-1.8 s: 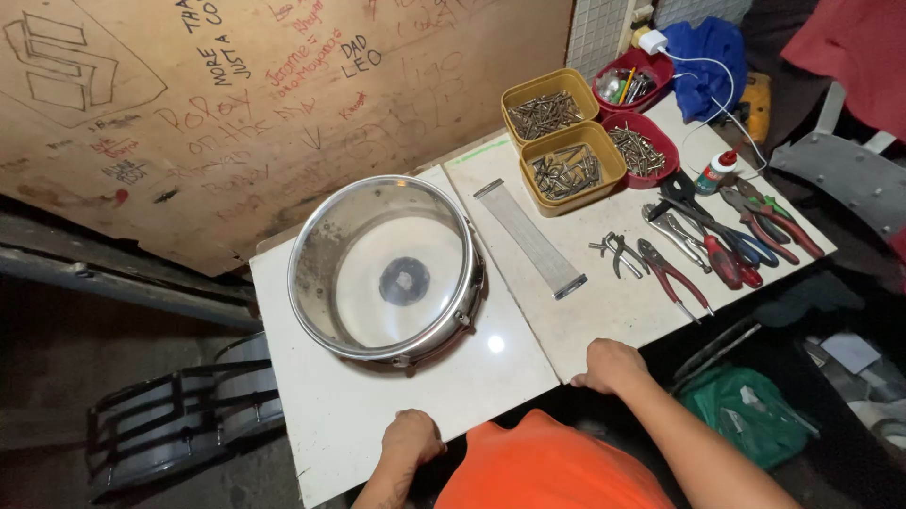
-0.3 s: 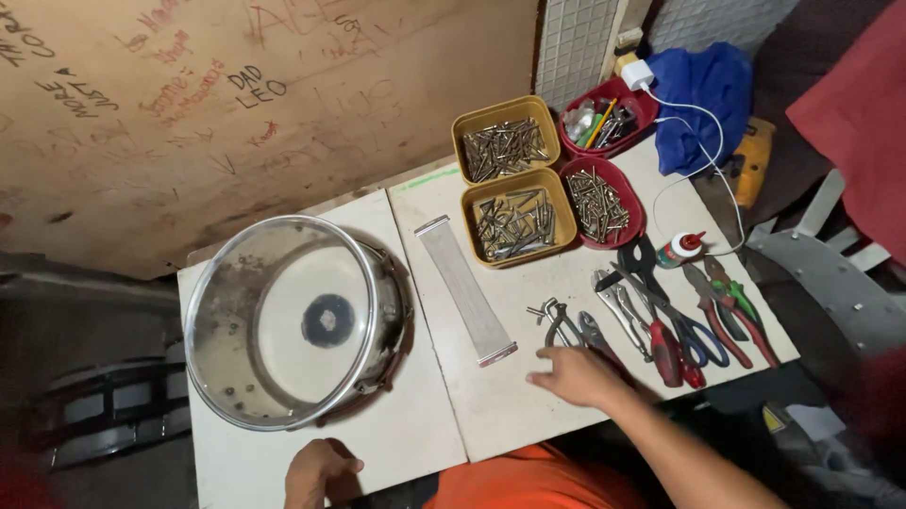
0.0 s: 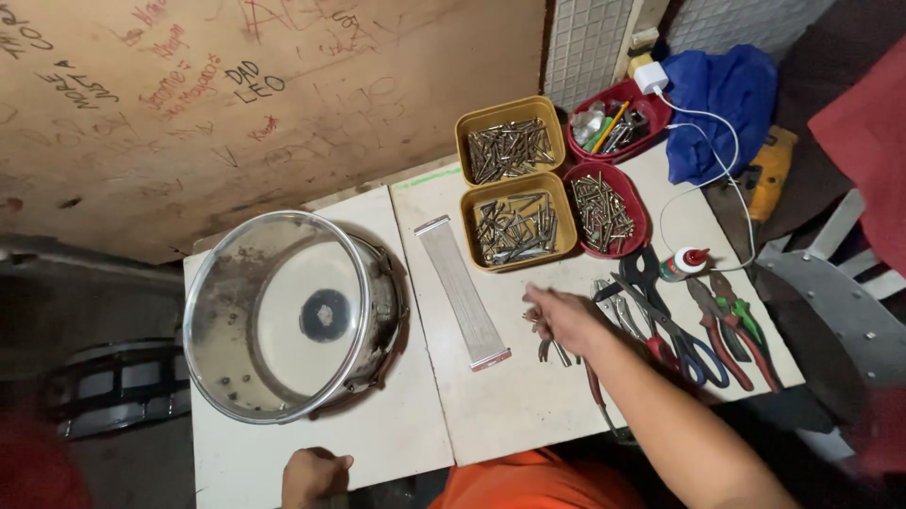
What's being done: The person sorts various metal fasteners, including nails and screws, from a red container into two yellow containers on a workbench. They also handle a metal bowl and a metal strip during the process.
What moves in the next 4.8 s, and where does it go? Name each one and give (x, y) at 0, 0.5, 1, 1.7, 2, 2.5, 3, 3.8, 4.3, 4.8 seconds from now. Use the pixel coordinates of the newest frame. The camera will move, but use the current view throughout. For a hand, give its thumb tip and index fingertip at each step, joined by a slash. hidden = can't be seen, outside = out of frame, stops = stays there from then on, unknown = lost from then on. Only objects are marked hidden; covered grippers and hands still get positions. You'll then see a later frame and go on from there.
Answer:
chrome snare drum shell (metal bowl): (292, 317) (292, 317) (292, 317) (292, 317) (292, 317) (292, 317) (294, 314) (279, 328) (243, 306) (233, 310)
metal tension rod screw: hidden hidden hidden hidden hidden hidden hidden (524, 269) (503, 313) (468, 329)
left hand: (349, 461)/(336, 474) (349, 458)/(335, 469) (351, 460)/(335, 469) (348, 460)/(318, 465) (349, 459)/(301, 462) (349, 459)/(312, 457) (370, 382)/(368, 402) (284, 385)/(278, 421) (223, 343)/(217, 373) (210, 354)/(209, 383)
right hand: (527, 289)/(521, 300) (537, 246)/(540, 243) (538, 214)/(539, 218) (531, 234)/(541, 229) (539, 235)/(534, 229) (535, 240)/(537, 231) (536, 232)/(535, 225) (531, 265)/(520, 249) (507, 300)/(491, 286) (474, 319)/(456, 305)

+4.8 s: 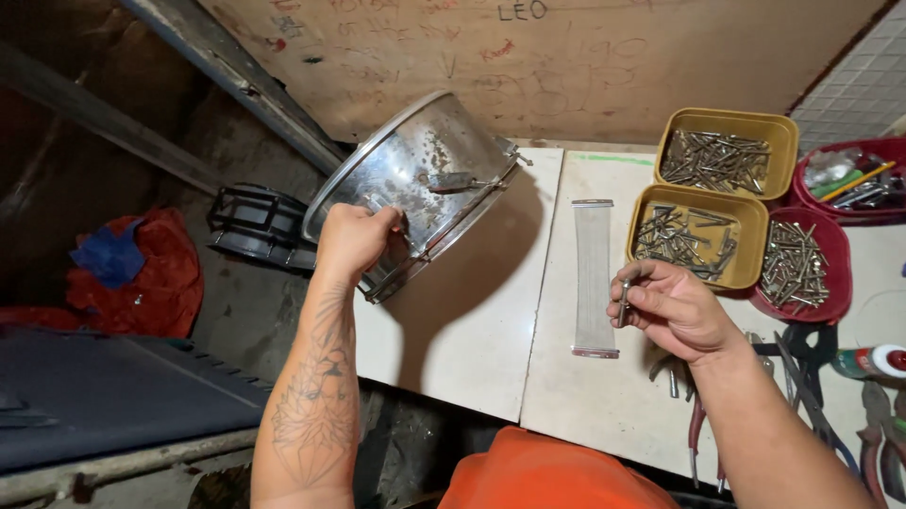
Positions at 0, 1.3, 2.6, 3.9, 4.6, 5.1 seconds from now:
chrome snare drum shell (metal bowl): (415, 192) (419, 196) (454, 223) (441, 200) (432, 186) (430, 182)
metal tension rod screw: (623, 303) (597, 306) (605, 301) (544, 282) (503, 267) (497, 262)
left hand: (397, 217)/(384, 240) (417, 221)/(402, 248) (496, 305)/(483, 323) (437, 217)/(427, 239) (428, 197)/(416, 212) (432, 191)/(417, 206)
right hand: (633, 296)/(622, 275) (604, 303)/(593, 278) (603, 312)/(599, 289) (534, 293)/(531, 272) (501, 289)/(508, 268) (494, 287)/(505, 267)

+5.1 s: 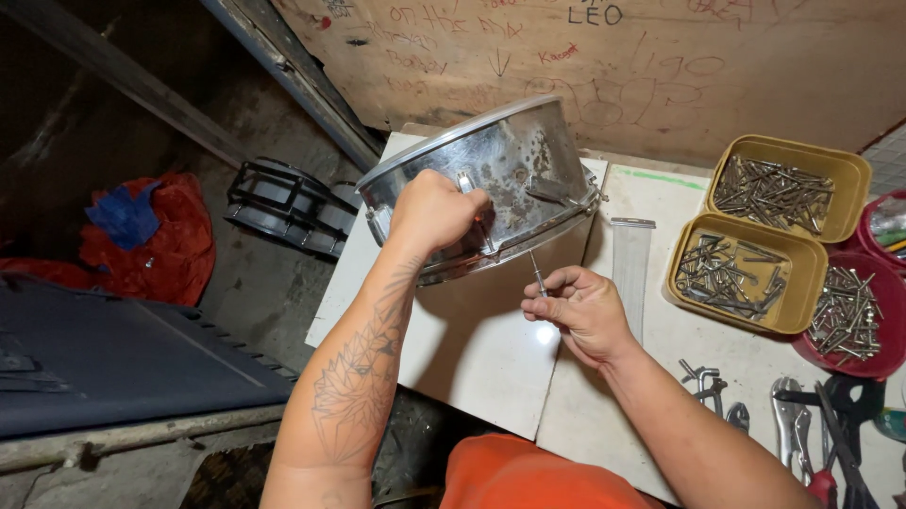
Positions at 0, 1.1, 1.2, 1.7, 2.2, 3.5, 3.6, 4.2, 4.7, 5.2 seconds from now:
chrome snare drum shell (metal bowl): (477, 188) (481, 189) (479, 189) (480, 190) (479, 199) (475, 234) stops
metal tension rod screw: (539, 280) (506, 253) (505, 253) (507, 254) (528, 269) (683, 365) (678, 362) (553, 377) (512, 342) (519, 332)
left hand: (486, 202)/(465, 214) (496, 199)/(476, 213) (495, 200)/(477, 212) (499, 202)/(477, 214) (489, 218)/(469, 229) (513, 329)/(498, 347) (514, 329)/(499, 346) (552, 395)/(561, 366) (491, 347)/(497, 339) (485, 326)/(493, 325)
right hand: (534, 305)/(547, 286) (499, 264)/(503, 255) (499, 265)/(504, 256) (503, 266)/(505, 257) (527, 279)/(533, 266) (697, 356)/(695, 338) (693, 352)/(689, 337) (557, 388)/(561, 349) (519, 347)/(526, 329) (515, 337)/(515, 320)

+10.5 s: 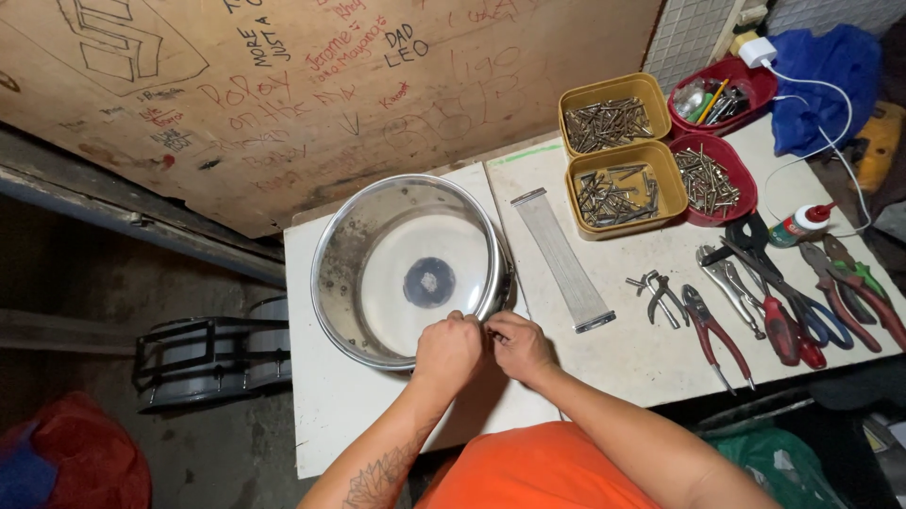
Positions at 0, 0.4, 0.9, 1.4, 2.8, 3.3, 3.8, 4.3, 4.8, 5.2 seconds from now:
left hand: (468, 335)/(467, 335) (473, 332)/(474, 332) (471, 335)/(472, 331) (477, 333)/(475, 329) (471, 340)/(472, 333) (480, 337)/(469, 336) (484, 335)/(471, 334) (486, 338)/(474, 334) (477, 345)/(474, 333) (470, 334)/(469, 333)

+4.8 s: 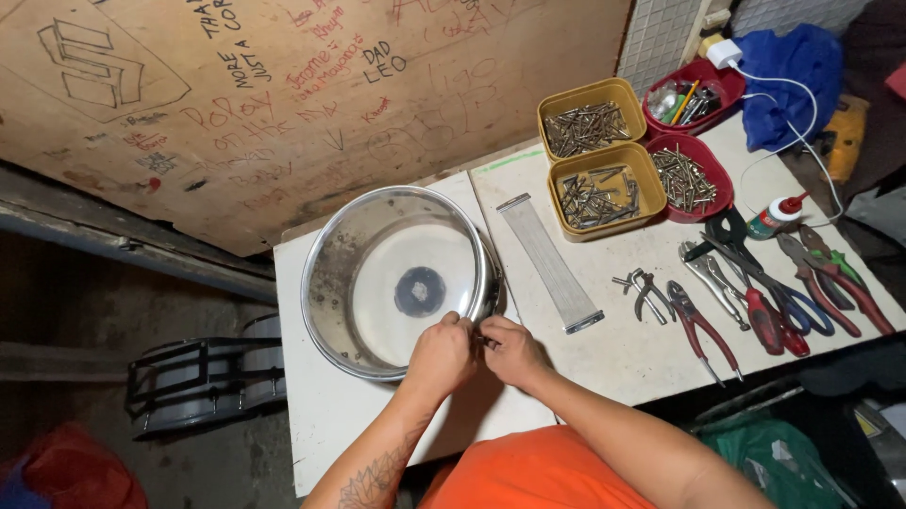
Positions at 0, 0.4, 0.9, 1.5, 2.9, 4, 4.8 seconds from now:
left hand: (467, 351)/(464, 339) (460, 340)/(459, 339) (463, 340)/(460, 339) (464, 341)/(460, 339) (517, 337)/(502, 347) (559, 379)/(549, 374) (555, 388)/(547, 393)
right hand: (489, 346)/(478, 340) (489, 343)/(476, 337) (490, 340)/(474, 339) (490, 343)/(475, 335) (518, 317)/(519, 312) (651, 186)/(641, 185) (650, 181)/(654, 185)

